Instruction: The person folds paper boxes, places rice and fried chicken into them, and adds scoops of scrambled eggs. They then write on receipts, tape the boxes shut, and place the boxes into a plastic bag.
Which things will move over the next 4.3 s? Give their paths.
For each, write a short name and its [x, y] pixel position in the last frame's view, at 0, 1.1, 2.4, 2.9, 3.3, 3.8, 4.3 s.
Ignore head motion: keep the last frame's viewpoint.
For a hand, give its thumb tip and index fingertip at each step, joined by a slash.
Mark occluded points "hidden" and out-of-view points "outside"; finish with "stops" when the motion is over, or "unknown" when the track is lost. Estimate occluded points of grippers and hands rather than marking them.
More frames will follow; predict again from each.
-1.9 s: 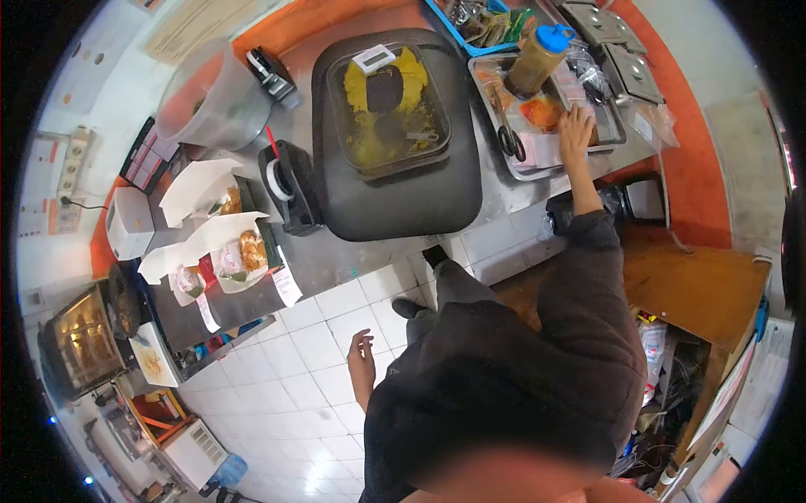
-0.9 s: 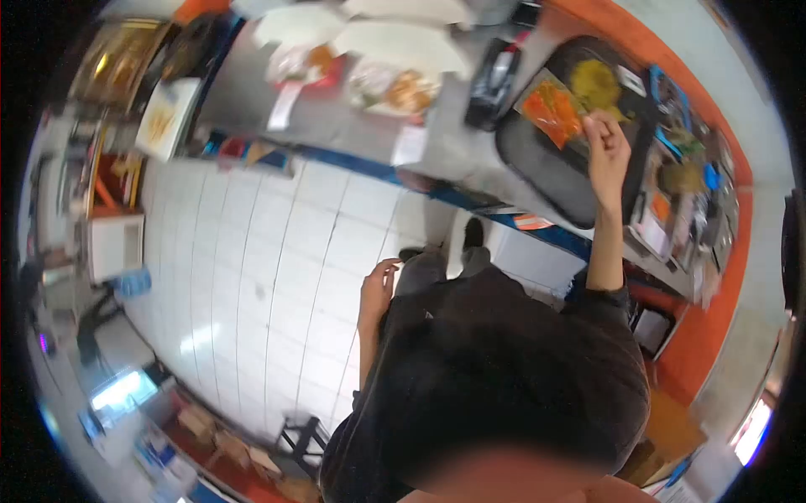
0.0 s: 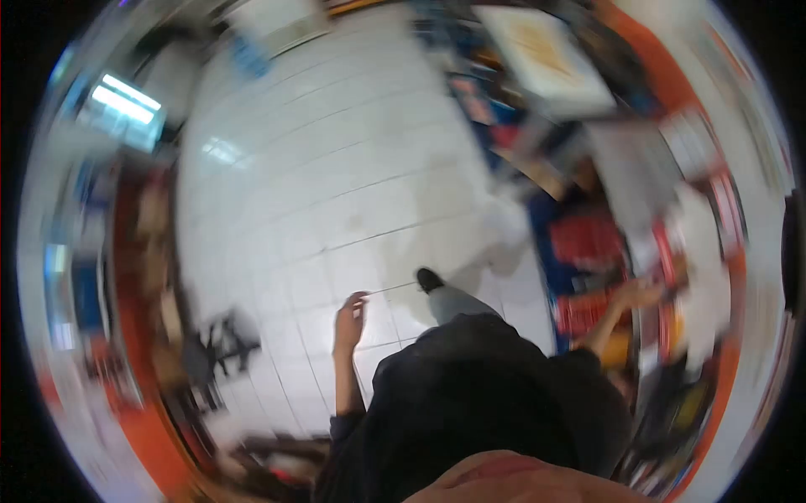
small orange sauce packet: hidden hidden [108, 162] [122, 139] [126, 156] [143, 163] [177, 190]
left hand: [363, 306]/[366, 296] [142, 219]/[144, 216] [108, 158]/[107, 162] [120, 142]/[120, 142] [127, 156]/[128, 155] [142, 161]/[145, 159] [177, 183]/[179, 181]
right hand: [646, 271]/[654, 272] [216, 194]/[222, 194] [134, 156]/[136, 153] [144, 188]/[146, 186] [126, 166]/[127, 163] [141, 165]/[142, 165] [173, 197]/[173, 198]

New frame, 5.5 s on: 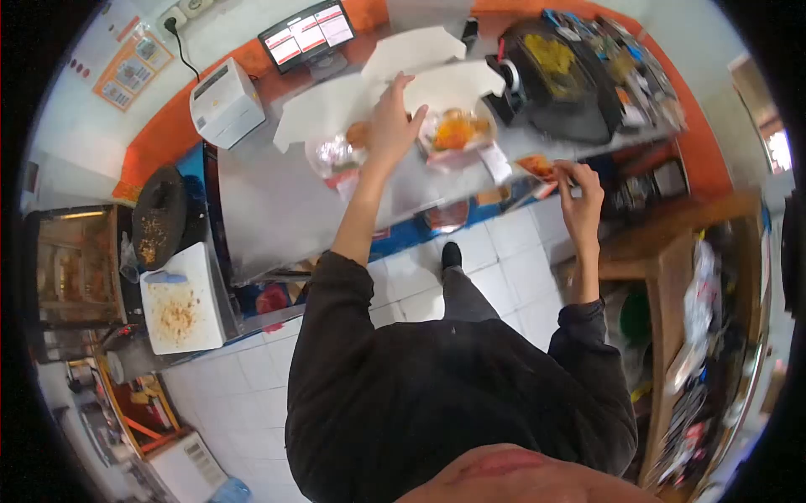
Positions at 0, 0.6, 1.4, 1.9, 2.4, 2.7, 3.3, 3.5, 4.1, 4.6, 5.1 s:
small orange sauce packet: [538, 166] [412, 66] [407, 71] stops
red paper meal box: [456, 131] [459, 121] [450, 135] [450, 135] [450, 135] [450, 135] [450, 135] [450, 135] [459, 113] [453, 125] [458, 126]
red pen: hidden [491, 29] [530, 54] [514, 169] [523, 159] [521, 160] [525, 162] [525, 164] [510, 51] [499, 50] [499, 50]
left hand: [427, 110]/[415, 85] [439, 107]/[442, 93] [486, 155]/[485, 147] [491, 168]/[481, 149] [491, 170]/[479, 151] [492, 170]/[479, 151] [492, 169]/[480, 150] [492, 169]/[480, 151] [443, 68]/[434, 64] [441, 121]/[415, 108] [426, 109]/[423, 125]
right hand: [558, 172]/[556, 164] [422, 48]/[417, 44] [530, 58]/[535, 62] [496, 166]/[503, 165] [504, 160]/[513, 159] [505, 163]/[514, 161] [509, 166]/[515, 162] [509, 166]/[516, 163] [495, 49]/[499, 52] [477, 97]/[477, 87] [483, 87]/[481, 100]

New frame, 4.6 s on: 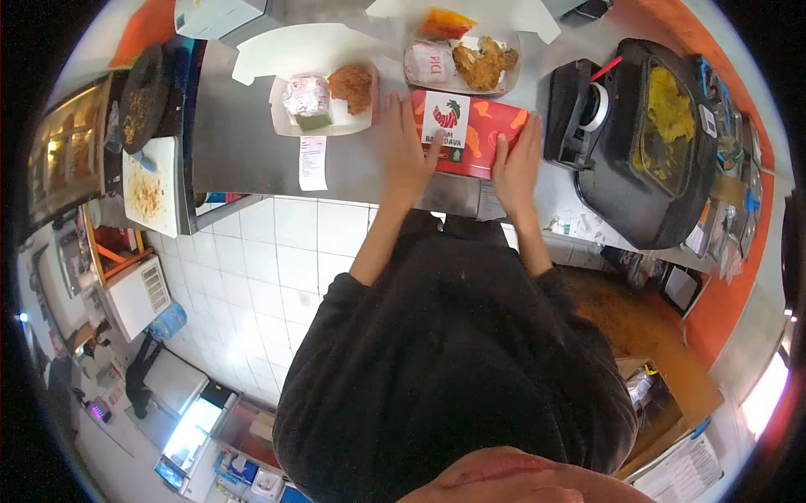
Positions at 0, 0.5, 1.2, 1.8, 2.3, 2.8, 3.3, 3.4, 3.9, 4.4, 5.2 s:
red paper meal box: [466, 135] [470, 139] [478, 136] [481, 143] [475, 147] stops
red paper meal box: [461, 60] [461, 60] [461, 60] [461, 60] [461, 60] [461, 60] [461, 60] [461, 60] [467, 58] [499, 58] [494, 129]
left hand: [443, 131]/[416, 98] [420, 119]/[418, 123] [451, 172]/[475, 117] [458, 181]/[486, 137] [461, 178]/[489, 150] [461, 177]/[488, 146] [458, 181]/[483, 151] [457, 181]/[481, 149] [447, 108]/[422, 64] [437, 56]/[430, 47] [466, 124]/[449, 83]
right hand: [515, 128]/[527, 112] [538, 115]/[526, 126] [506, 171]/[498, 127] [504, 179]/[487, 151] [584, 153]/[582, 153] [564, 184]/[560, 189] [470, 179]/[482, 163] [467, 182]/[472, 164] [519, 72]/[525, 77] [563, 83]/[561, 88] [589, 125]/[585, 107]

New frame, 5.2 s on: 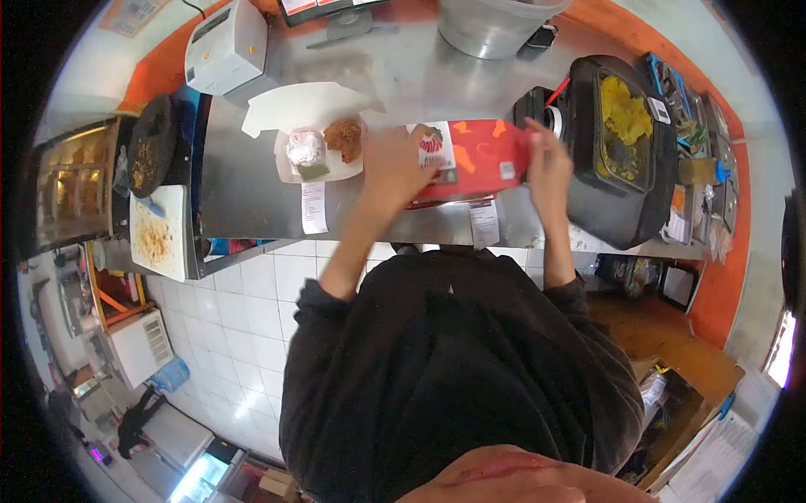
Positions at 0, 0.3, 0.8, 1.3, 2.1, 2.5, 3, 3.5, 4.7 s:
red paper meal box: [461, 157] [453, 167] [453, 175] [453, 176] [448, 182] [452, 186] [454, 180] [445, 189] [457, 166]
left hand: [437, 155]/[421, 124] [417, 165]/[399, 142] [395, 168]/[396, 169] [399, 172]/[394, 163] [403, 182]/[390, 152] [493, 142]/[500, 142] [507, 140]/[504, 146] [504, 155]/[511, 139] [445, 207]/[473, 168]
right hand: [537, 138]/[533, 125] [497, 156]/[499, 149] [506, 148]/[504, 170] [518, 148]/[498, 158] [503, 176]/[502, 159] [504, 205]/[509, 166] [517, 182]/[515, 155] [494, 182]/[500, 162] [541, 183]/[540, 169]

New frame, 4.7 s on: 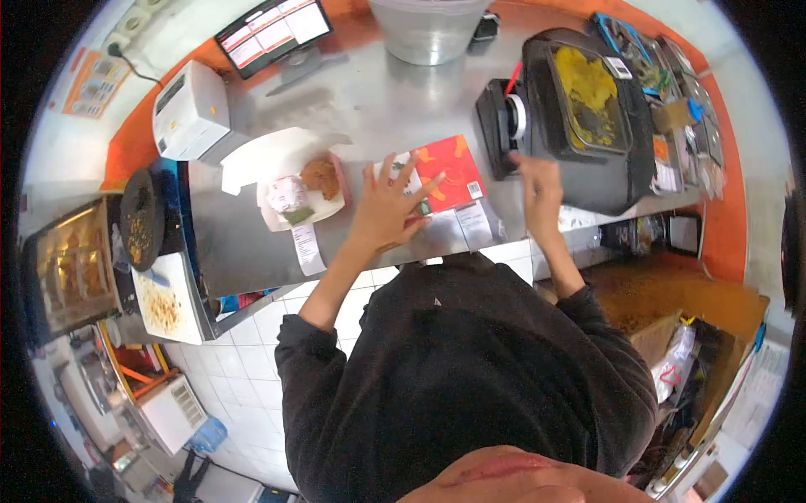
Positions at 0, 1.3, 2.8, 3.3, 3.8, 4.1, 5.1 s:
red paper meal box: hidden hidden hidden hidden [374, 197] [491, 276] [629, 379]
red paper meal box: [431, 179] [431, 179] [431, 179] [431, 179] [424, 180] [450, 226] [638, 392]
white paper receipt: [474, 225] hidden [388, 120] [419, 189] [423, 185] [454, 234] [640, 403]
left hand: [429, 221]/[445, 177] [430, 216]/[440, 174] [415, 180]/[429, 157] [427, 218]/[411, 180] [405, 206]/[363, 187] [431, 245]/[417, 220] [639, 287]/[636, 280]
right hand: [516, 175]/[512, 160] [440, 210]/[441, 193] [519, 182]/[517, 186] [463, 162]/[443, 101] [442, 172]/[448, 157] [489, 239]/[491, 215] [641, 411]/[637, 414]

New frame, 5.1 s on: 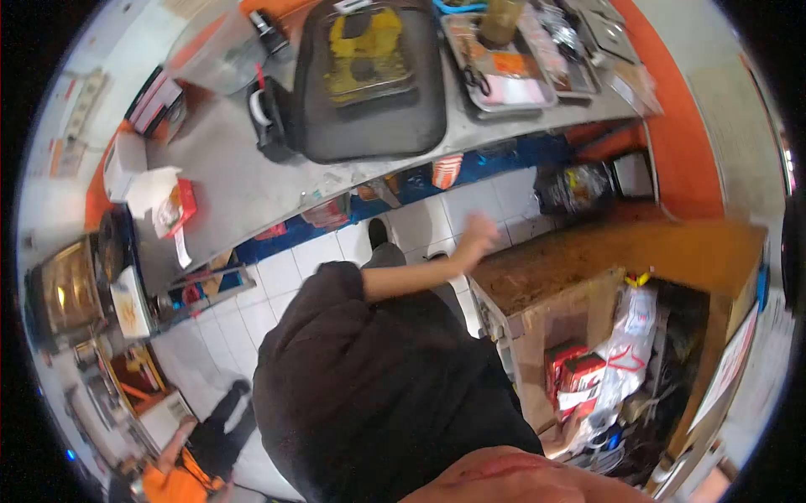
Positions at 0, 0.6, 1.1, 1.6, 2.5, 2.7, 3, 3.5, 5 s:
black mesh food cover: [371, 78] [369, 47] [377, 17] outside stops
metal serving spoon: hidden [359, 67] [359, 67] [359, 63] [349, 68] [339, 73] [344, 37] [347, 58] [197, 104]
scoop of scrambled egg: hidden hidden hidden hidden hidden [334, 84] [337, 42] [344, 64] [203, 97]
left hand: [487, 236]/[488, 229] [347, 106]/[357, 110] [290, 22]/[311, 34] [332, 46]/[351, 58] [336, 88]/[354, 93] [336, 88]/[354, 93] [330, 89]/[344, 94] [325, 93]/[339, 96] [157, 229]/[168, 223]
right hand: [581, 409]/[580, 412] [459, 146]/[463, 126] [409, 75]/[407, 71] [379, 69]/[372, 58] [369, 77]/[363, 73] [356, 77]/[354, 75] [355, 35]/[357, 37] [367, 58]/[367, 65] [214, 103]/[214, 105]

